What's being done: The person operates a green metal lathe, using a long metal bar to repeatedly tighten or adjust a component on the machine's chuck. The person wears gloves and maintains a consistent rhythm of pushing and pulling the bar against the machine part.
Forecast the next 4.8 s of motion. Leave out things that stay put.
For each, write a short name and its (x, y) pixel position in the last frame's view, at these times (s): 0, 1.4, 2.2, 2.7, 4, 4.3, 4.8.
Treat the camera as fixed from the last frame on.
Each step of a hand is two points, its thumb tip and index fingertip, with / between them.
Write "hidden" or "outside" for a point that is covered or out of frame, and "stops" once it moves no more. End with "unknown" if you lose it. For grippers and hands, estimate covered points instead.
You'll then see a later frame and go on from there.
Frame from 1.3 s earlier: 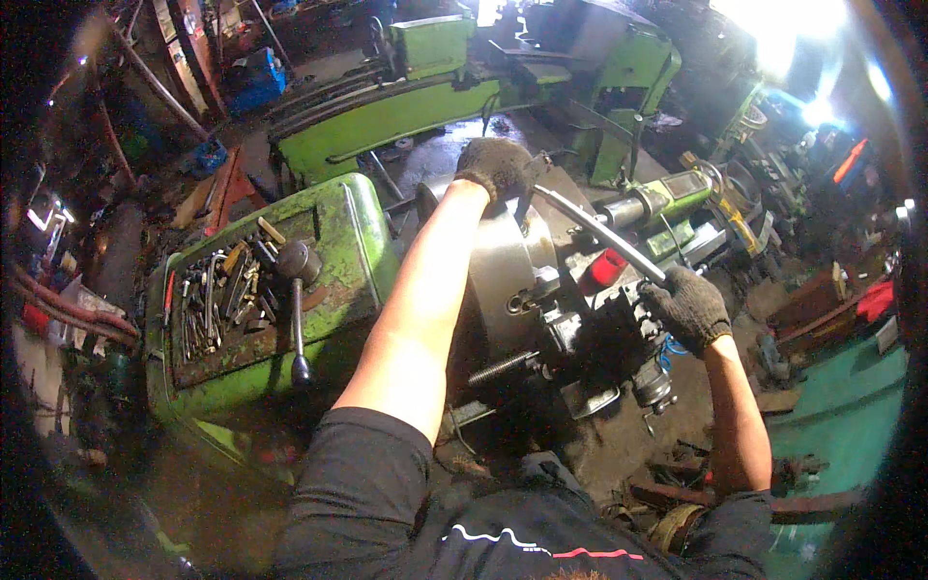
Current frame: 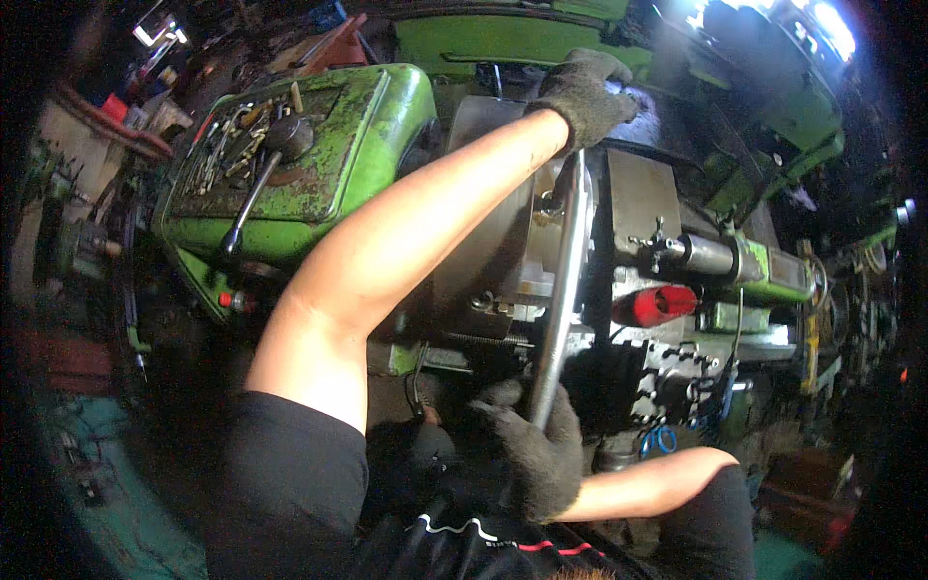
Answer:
long silver metal pipe: (561, 312) (635, 273) (683, 267) (705, 273) (636, 138) (666, 187) (593, 103)
steel T-handle chuck key: (570, 159) (575, 131) (589, 148) (586, 151) (555, 148) (564, 143) (530, 160)
left hand: (627, 111)/(620, 79) (581, 138)/(586, 119) (613, 175)/(595, 136) (607, 176)/(584, 138) (578, 151)/(540, 136) (582, 118)/(542, 120) (519, 152)/(517, 136)
right hand: (498, 413)/(502, 392) (633, 354)/(647, 359) (720, 351)/(724, 351) (732, 313)/(743, 309) (695, 142)/(703, 124) (720, 221)/(737, 203) (679, 106)/(679, 107)

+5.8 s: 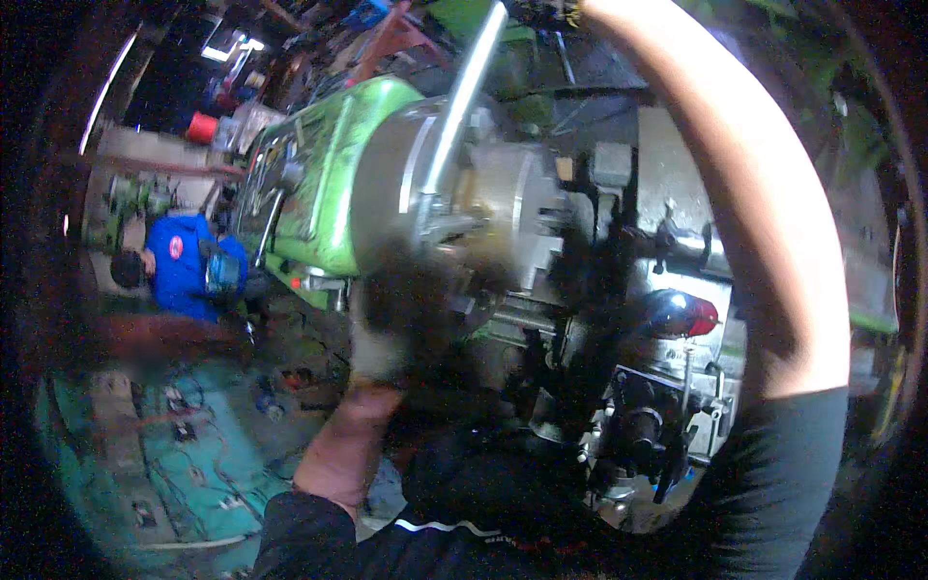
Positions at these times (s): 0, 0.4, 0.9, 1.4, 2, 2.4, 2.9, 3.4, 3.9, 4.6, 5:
long silver metal pipe: (467, 87) (619, 145) (604, 51) (640, 133) (695, 128) (725, 127) (587, 59) (650, 208) (573, 76) (630, 116) (667, 140)
steel T-handle chuck key: (432, 232) (440, 214) (446, 158) (467, 137) (478, 135) (485, 134) (443, 155) (454, 153) (444, 203) (451, 158) (454, 149)
left hand: (451, 247)/(433, 219) (442, 215)/(432, 188) (461, 184)/(426, 156) (460, 126)/(451, 123) (489, 166)/(469, 150) (486, 125)/(482, 109) (446, 193)/(419, 162) (446, 163)/(437, 129) (435, 242)/(437, 228) (433, 162)/(418, 150) (438, 157)/(444, 139)
right hand: outside (709, 103)/(716, 81) outside (732, 199)/(750, 163) (509, 101)/(511, 82) (790, 192)/(799, 152) outside (722, 302)/(759, 265) outside (713, 147)/(742, 122) (761, 181)/(776, 162)

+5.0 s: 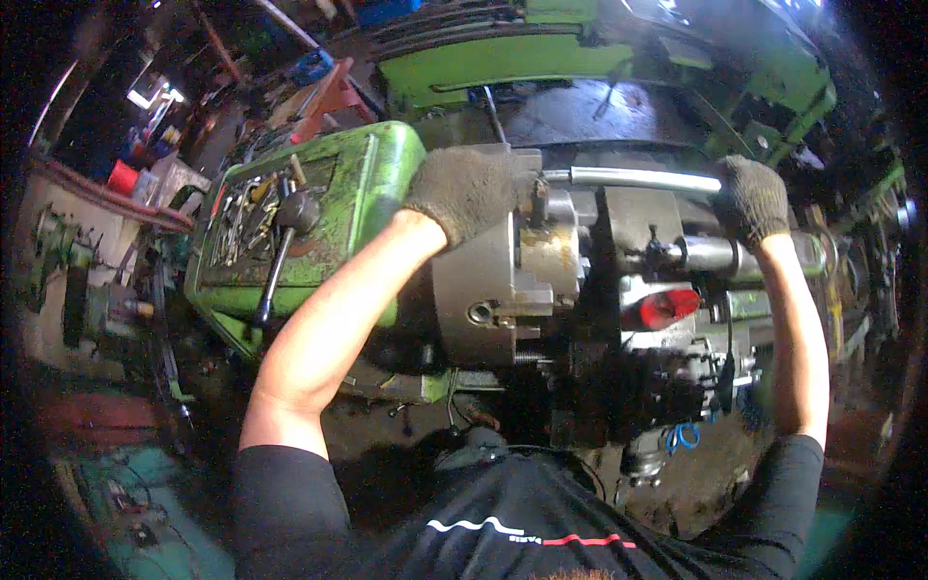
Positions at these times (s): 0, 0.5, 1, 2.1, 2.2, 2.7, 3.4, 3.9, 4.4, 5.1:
long silver metal pipe: (655, 180) (522, 120) (498, 89) (526, 134) (554, 123) (622, 162) (541, 80) hidden hidden (656, 178)
steel T-handle chuck key: (539, 181) (541, 191) (543, 192) (573, 222) (568, 210) (562, 204) hidden hidden hidden hidden
left hand: (536, 185)/(518, 174) (599, 282)/(585, 207) (577, 242)/(572, 198) (598, 255)/(576, 243) (594, 268)/(577, 256) (559, 236)/(563, 179) (493, 156)/(453, 132) (569, 188)/(539, 162) (627, 202)/(594, 172) (551, 160)/(512, 134)
right hand: (718, 196)/(724, 184) (525, 44)/(505, 28) (715, 149)/(704, 100) (444, 114)/(427, 86) (486, 87)/(486, 64) (680, 104)/(669, 92) (577, 72)/(630, 48) (623, 115)/(645, 106) (649, 153)/(659, 145) (694, 198)/(718, 184)

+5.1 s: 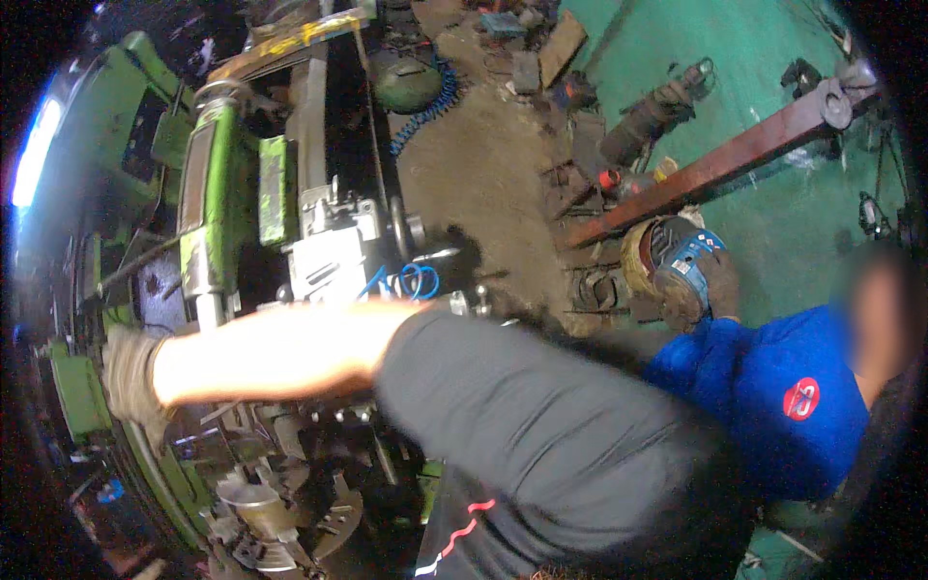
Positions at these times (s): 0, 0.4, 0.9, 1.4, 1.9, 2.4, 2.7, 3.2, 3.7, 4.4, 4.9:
long silver metal pipe: (171, 496) (138, 456) (168, 439) (176, 450) (214, 474) (171, 433) (163, 430) (171, 464) (201, 424) (233, 545) (176, 436)
steel T-handle chuck key: hidden (217, 530) (237, 548) (222, 523) (215, 514) (215, 525) (215, 529) (221, 532) (230, 521) (247, 528) (263, 534)
left hand: (203, 514)/(201, 527) (209, 541)/(213, 552) (226, 541)/(228, 551) (225, 522)/(228, 527) (224, 515)/(216, 516) (215, 530)/(222, 531) (231, 536)/(220, 541) (245, 537)/(226, 545) (234, 534)/(229, 531) (228, 510)/(237, 511) (300, 544)/(293, 543)
right hand: (164, 440)/(145, 395) (565, 148)/(587, 139) (453, 100)/(453, 78) (161, 422)/(140, 393) (244, 466)/(219, 447) (163, 394)/(141, 382) (126, 402)/(119, 406) (129, 445)/(125, 446) (199, 388)/(180, 369) outside (134, 417)/(125, 418)

